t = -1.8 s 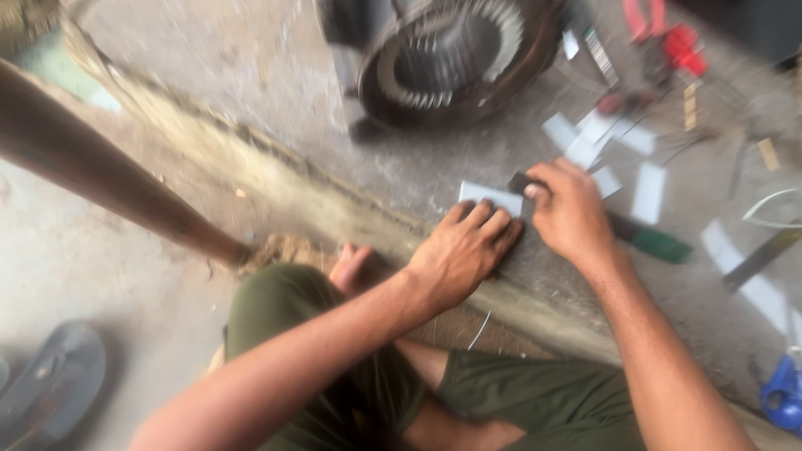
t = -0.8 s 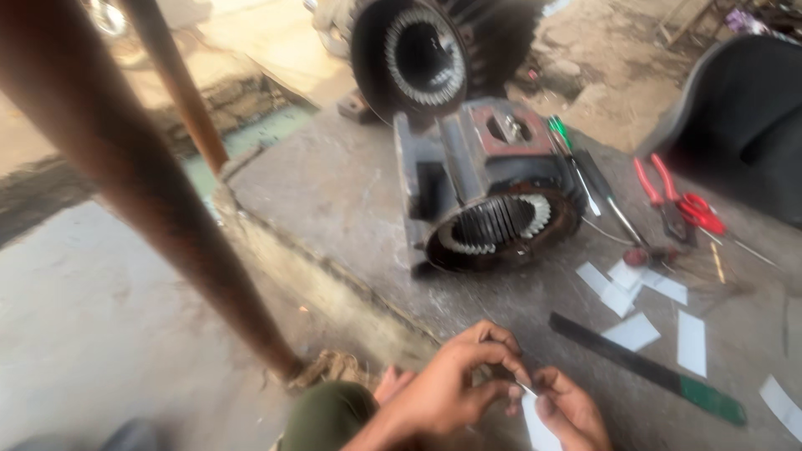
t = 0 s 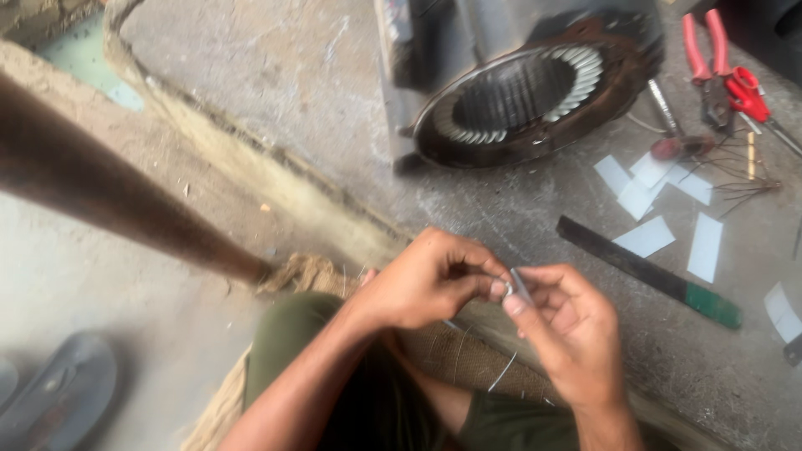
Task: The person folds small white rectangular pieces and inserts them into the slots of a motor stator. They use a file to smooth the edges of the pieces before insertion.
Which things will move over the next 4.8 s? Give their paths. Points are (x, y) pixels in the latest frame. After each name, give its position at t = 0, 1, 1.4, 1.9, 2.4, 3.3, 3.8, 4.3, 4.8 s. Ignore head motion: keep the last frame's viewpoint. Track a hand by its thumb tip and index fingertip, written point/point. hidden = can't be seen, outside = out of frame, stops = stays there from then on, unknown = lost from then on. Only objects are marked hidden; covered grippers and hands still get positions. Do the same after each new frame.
small white rectangular insulation piece: (520, 291) (540, 167) (538, 164) (525, 160) (527, 157) (522, 133) stops
left hand: (500, 289)/(513, 282) (451, 213)/(455, 176) (450, 212)/(455, 177) (447, 210)/(452, 175) (450, 211)/(453, 179) (459, 220)/(463, 192) (462, 228)/(466, 198) stops
right hand: (513, 303)/(516, 279) (531, 145)/(526, 140) (534, 143)/(531, 136) (510, 159)/(523, 140) (513, 154)/(524, 138) (513, 144)/(521, 156) (517, 152)/(521, 143) (515, 180)/(517, 145) (528, 141)/(529, 139)

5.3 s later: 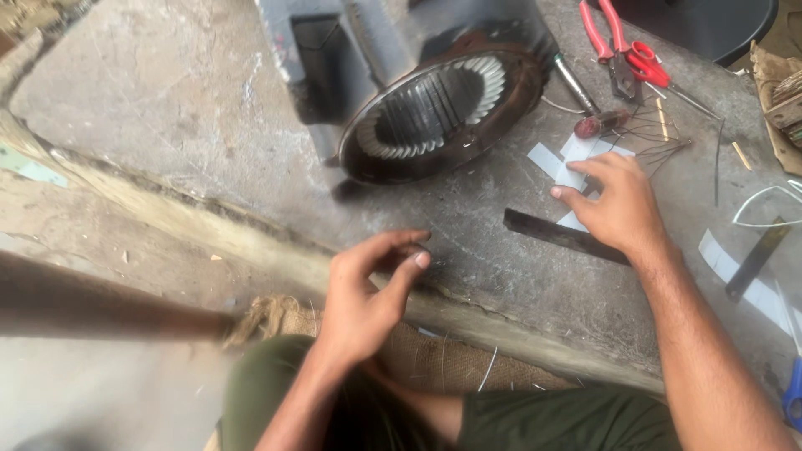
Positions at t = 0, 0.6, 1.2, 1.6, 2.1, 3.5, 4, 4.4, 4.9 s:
small white rectangular insulation piece: (575, 173) (572, 320) (469, 359) (456, 372) (475, 340) (538, 393) (533, 394) (538, 373) (542, 373)
left hand: (424, 257)/(424, 232) (454, 289)/(460, 267) (417, 317)/(418, 298) (411, 339)/(411, 323) (448, 354)/(455, 327) (532, 356)/(543, 341) (540, 361)/(547, 343) (530, 338)/(537, 323) (542, 348)/(545, 331)
right hand: (558, 191)/(573, 170) (618, 321)/(603, 317) (541, 375)/(535, 365) (501, 360)/(505, 373) (498, 345)/(503, 337) (558, 355)/(570, 330) (563, 348)/(569, 348) (558, 349)/(565, 333) (564, 338)/(568, 335)

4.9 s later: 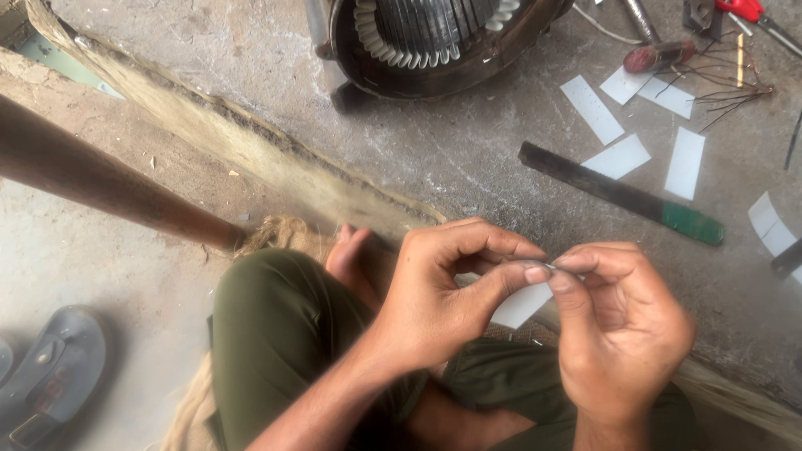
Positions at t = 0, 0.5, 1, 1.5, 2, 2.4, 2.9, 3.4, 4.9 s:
small white rectangular insulation piece: (525, 298) (525, 292) (537, 312) (569, 328) (520, 310) (520, 309) (521, 307) (521, 306) (494, 333)
left hand: (530, 274)/(537, 257) (521, 274)/(531, 257) (521, 310)/(529, 294) (513, 351)/(537, 321) (512, 306)/(523, 283) (512, 308)/(528, 290) (512, 303)/(519, 295) (501, 293)/(510, 288) (491, 306)/(498, 291)
right hand: (559, 271)/(565, 268) (558, 274)/(566, 269) (566, 314)/(567, 302) (590, 323)/(592, 317) (564, 308)/(558, 303) (545, 310)/(547, 302) (516, 302)/(524, 302) (509, 303)/(520, 304) (516, 311)/(514, 290)

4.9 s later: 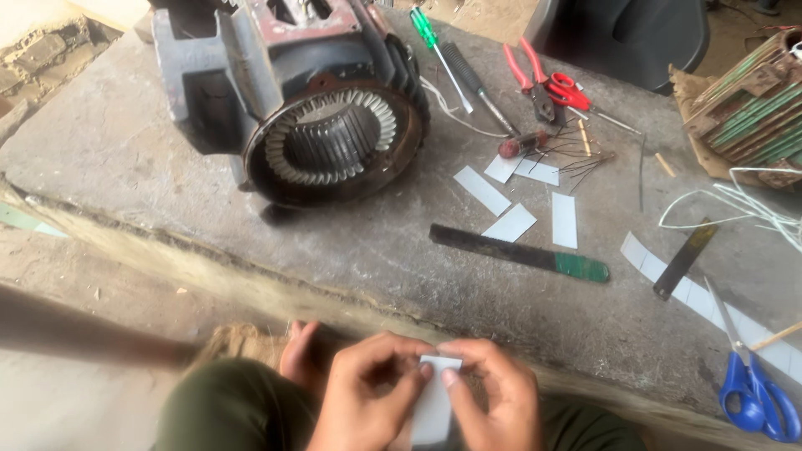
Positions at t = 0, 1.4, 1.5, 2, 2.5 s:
small white rectangular insulation piece: (434, 401) (449, 415) (449, 415) (462, 398) (457, 395)
left hand: (426, 375)/(430, 359) (440, 383)/(446, 363) (443, 383)/(449, 365) (448, 379)/(450, 354) (447, 378)/(449, 352)
right hand: (450, 375)/(444, 355) (475, 376)/(478, 364) (477, 375)/(480, 365) (489, 375)/(494, 357) (485, 376)/(488, 359)

